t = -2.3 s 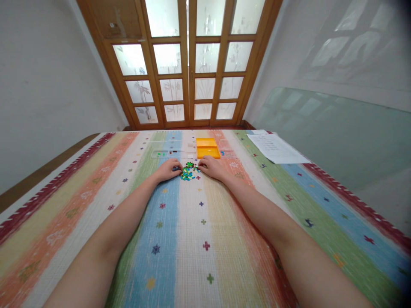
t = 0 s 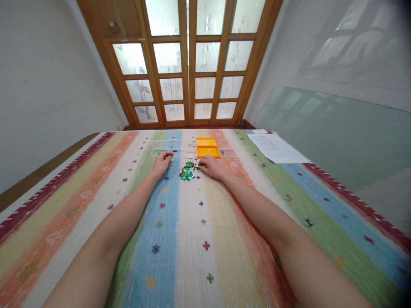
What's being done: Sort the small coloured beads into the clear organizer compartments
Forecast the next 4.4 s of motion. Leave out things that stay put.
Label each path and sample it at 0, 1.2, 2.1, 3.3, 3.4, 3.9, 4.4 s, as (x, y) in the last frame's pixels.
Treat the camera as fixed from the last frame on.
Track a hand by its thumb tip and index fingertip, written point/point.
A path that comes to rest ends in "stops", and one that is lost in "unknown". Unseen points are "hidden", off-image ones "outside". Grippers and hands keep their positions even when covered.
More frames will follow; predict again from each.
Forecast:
left hand: (171, 157)/(173, 155) (190, 172)/(195, 169) (163, 155)/(166, 151) (179, 165)/(184, 163) (181, 166)/(186, 164) (187, 170)/(191, 164) (188, 171)/(194, 166)
right hand: (199, 167)/(199, 168) (197, 165)/(198, 167) (198, 165)/(197, 166) (199, 163)/(199, 164) (204, 158)/(204, 159) (212, 152)/(211, 148) unknown

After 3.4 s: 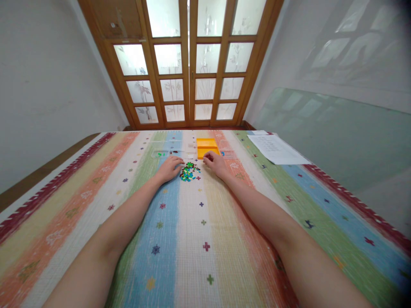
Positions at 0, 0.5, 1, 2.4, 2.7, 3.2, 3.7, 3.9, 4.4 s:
left hand: (182, 167)/(186, 165) (187, 170)/(192, 164) (189, 172)/(194, 167) (171, 155)/(177, 155) (157, 151)/(162, 150) (156, 151)/(158, 149) (182, 165)/(185, 165) (184, 169)/(189, 168) (181, 163)/(186, 163)
right hand: (205, 159)/(204, 160) (212, 153)/(211, 148) unknown

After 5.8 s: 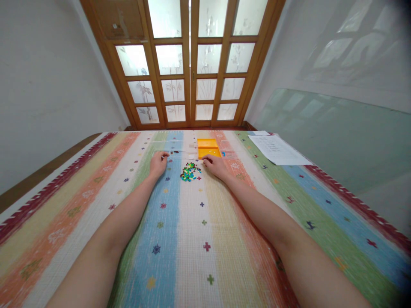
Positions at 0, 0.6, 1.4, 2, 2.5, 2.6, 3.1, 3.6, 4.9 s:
left hand: (166, 158)/(169, 157) (162, 157)/(163, 149) (184, 170)/(185, 171) (172, 157)/(172, 156) (173, 151)/(172, 154) (173, 151)/(172, 153) (172, 154)/(173, 151) (181, 176)/(181, 175) (172, 159)/(174, 157)

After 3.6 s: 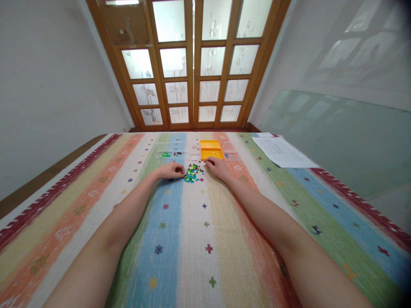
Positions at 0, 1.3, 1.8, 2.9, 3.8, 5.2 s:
left hand: (183, 177)/(183, 177) (175, 160)/(177, 158) (175, 161)/(177, 151) (183, 166)/(188, 164) stops
right hand: (207, 163)/(204, 163) (207, 163)/(204, 163) (207, 163)/(204, 163) (198, 169)/(194, 168) (203, 167)/(200, 165) (201, 169)/(202, 168)

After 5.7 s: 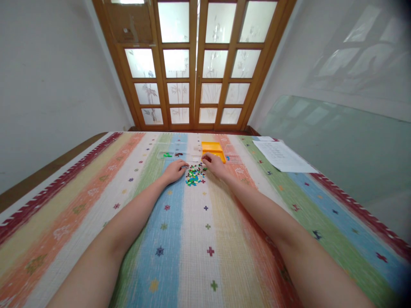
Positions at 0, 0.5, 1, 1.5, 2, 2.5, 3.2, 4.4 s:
left hand: (185, 169)/(190, 167) (185, 169)/(190, 167) (186, 169)/(190, 167) (191, 171)/(196, 168) (186, 165)/(190, 163) (181, 164)/(185, 159) (184, 169)/(193, 170) (180, 164)/(188, 158)
right hand: (204, 161)/(202, 161) (200, 155)/(197, 154) (199, 157)/(196, 154) (206, 166)/(203, 166) stops

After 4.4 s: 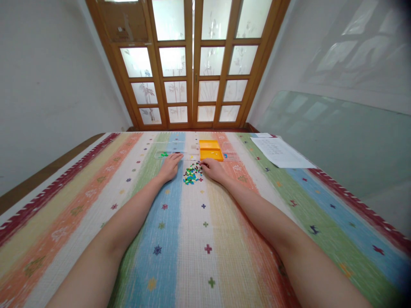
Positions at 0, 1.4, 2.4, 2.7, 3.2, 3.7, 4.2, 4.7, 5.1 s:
left hand: (177, 163)/(185, 157) (202, 180)/(199, 163) (200, 170)/(197, 169) (190, 170)/(186, 167) (186, 177)/(183, 178) (190, 180)/(189, 182) (189, 185)/(195, 182) (185, 178)/(189, 176) (185, 175)/(185, 164)
right hand: (203, 166)/(199, 166) (207, 160)/(200, 158) (206, 161)/(202, 160) (198, 162)/(194, 160) (185, 159)/(179, 160) (183, 153)/(176, 159) (177, 152)/(171, 162) (191, 159)/(187, 162) (189, 178)/(192, 168)

